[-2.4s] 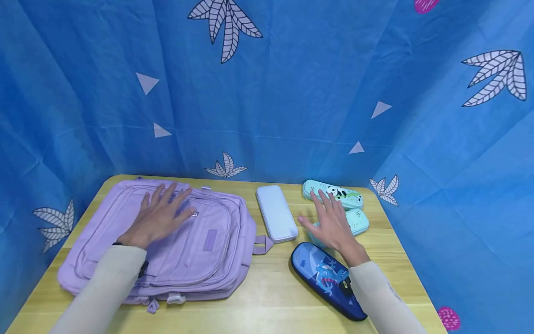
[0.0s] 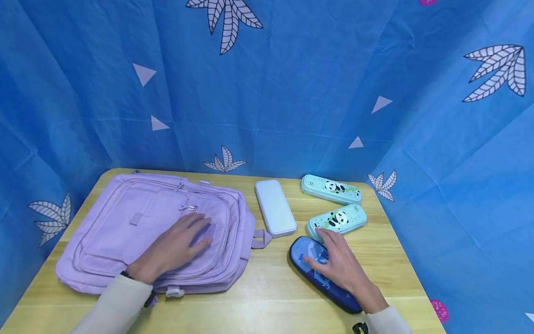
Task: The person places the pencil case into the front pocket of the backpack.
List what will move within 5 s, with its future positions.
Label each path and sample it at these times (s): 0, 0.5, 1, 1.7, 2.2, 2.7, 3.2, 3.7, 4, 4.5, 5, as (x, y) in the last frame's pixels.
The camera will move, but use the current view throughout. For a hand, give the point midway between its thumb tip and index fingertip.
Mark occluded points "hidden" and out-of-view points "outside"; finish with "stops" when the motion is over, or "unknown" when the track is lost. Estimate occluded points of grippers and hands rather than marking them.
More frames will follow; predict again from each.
left hand: (213, 227) (215, 231) (219, 234) (224, 240) (225, 245) (222, 243) (221, 242) (218, 240) (219, 238) (222, 241) (220, 237)
right hand: (311, 242) (311, 250) (310, 254) stops

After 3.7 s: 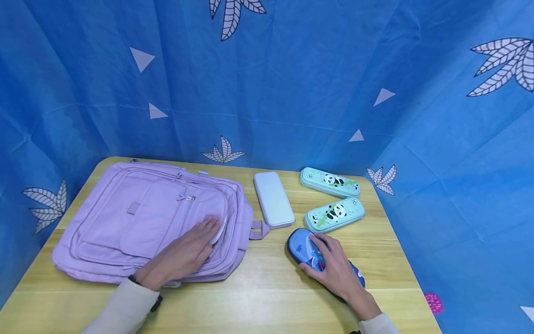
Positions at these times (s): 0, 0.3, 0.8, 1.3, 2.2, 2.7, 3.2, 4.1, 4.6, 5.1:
left hand: (217, 232) (218, 230) (220, 233) (218, 229) (218, 231) (209, 224) (196, 216) (186, 217) (176, 210) (168, 201)

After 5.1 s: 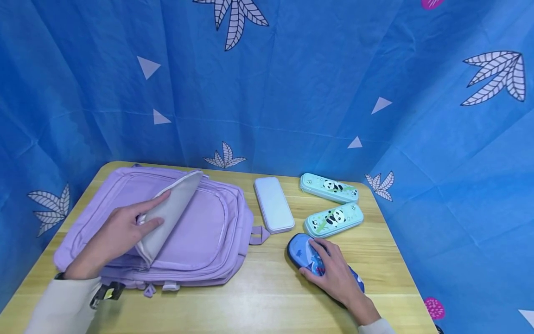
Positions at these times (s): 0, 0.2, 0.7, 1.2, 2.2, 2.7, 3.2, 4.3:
dark blue dinosaur pencil case: (325, 268) (324, 267) (324, 267) (315, 264) (309, 260) (309, 260) (305, 253) (278, 229)
right hand: (306, 252) (306, 253) (306, 254) (297, 252) (302, 258) (305, 260) (302, 254) (277, 233)

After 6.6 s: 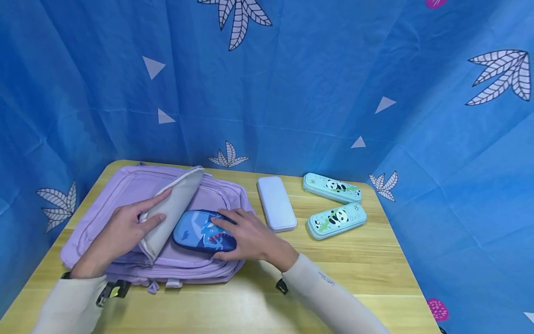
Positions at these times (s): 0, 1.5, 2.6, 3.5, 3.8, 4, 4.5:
dark blue dinosaur pencil case: (214, 233) (208, 238) (208, 238) (194, 237) (188, 237) (182, 237) (178, 237)
right hand: (216, 236) (229, 240) (236, 239) (220, 234) (212, 235) (206, 236) (199, 237)

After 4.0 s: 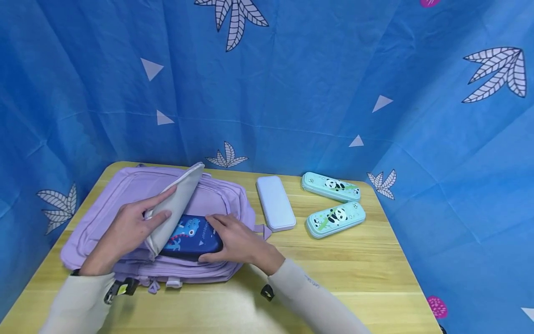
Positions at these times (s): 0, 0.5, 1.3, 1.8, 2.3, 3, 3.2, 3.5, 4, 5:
right hand: (206, 236) (199, 237) (213, 239) (215, 238) (210, 238) (197, 237) (195, 236) (192, 235) (189, 235) (201, 238)

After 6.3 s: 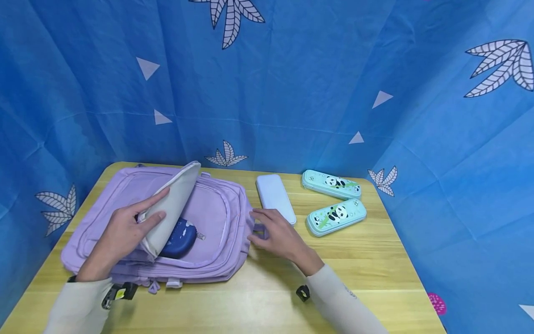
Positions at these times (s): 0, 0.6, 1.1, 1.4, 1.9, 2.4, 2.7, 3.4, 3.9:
right hand: (252, 224) (272, 225) (287, 224) (294, 224) (305, 222) (319, 218) (325, 217) (336, 215) (339, 217)

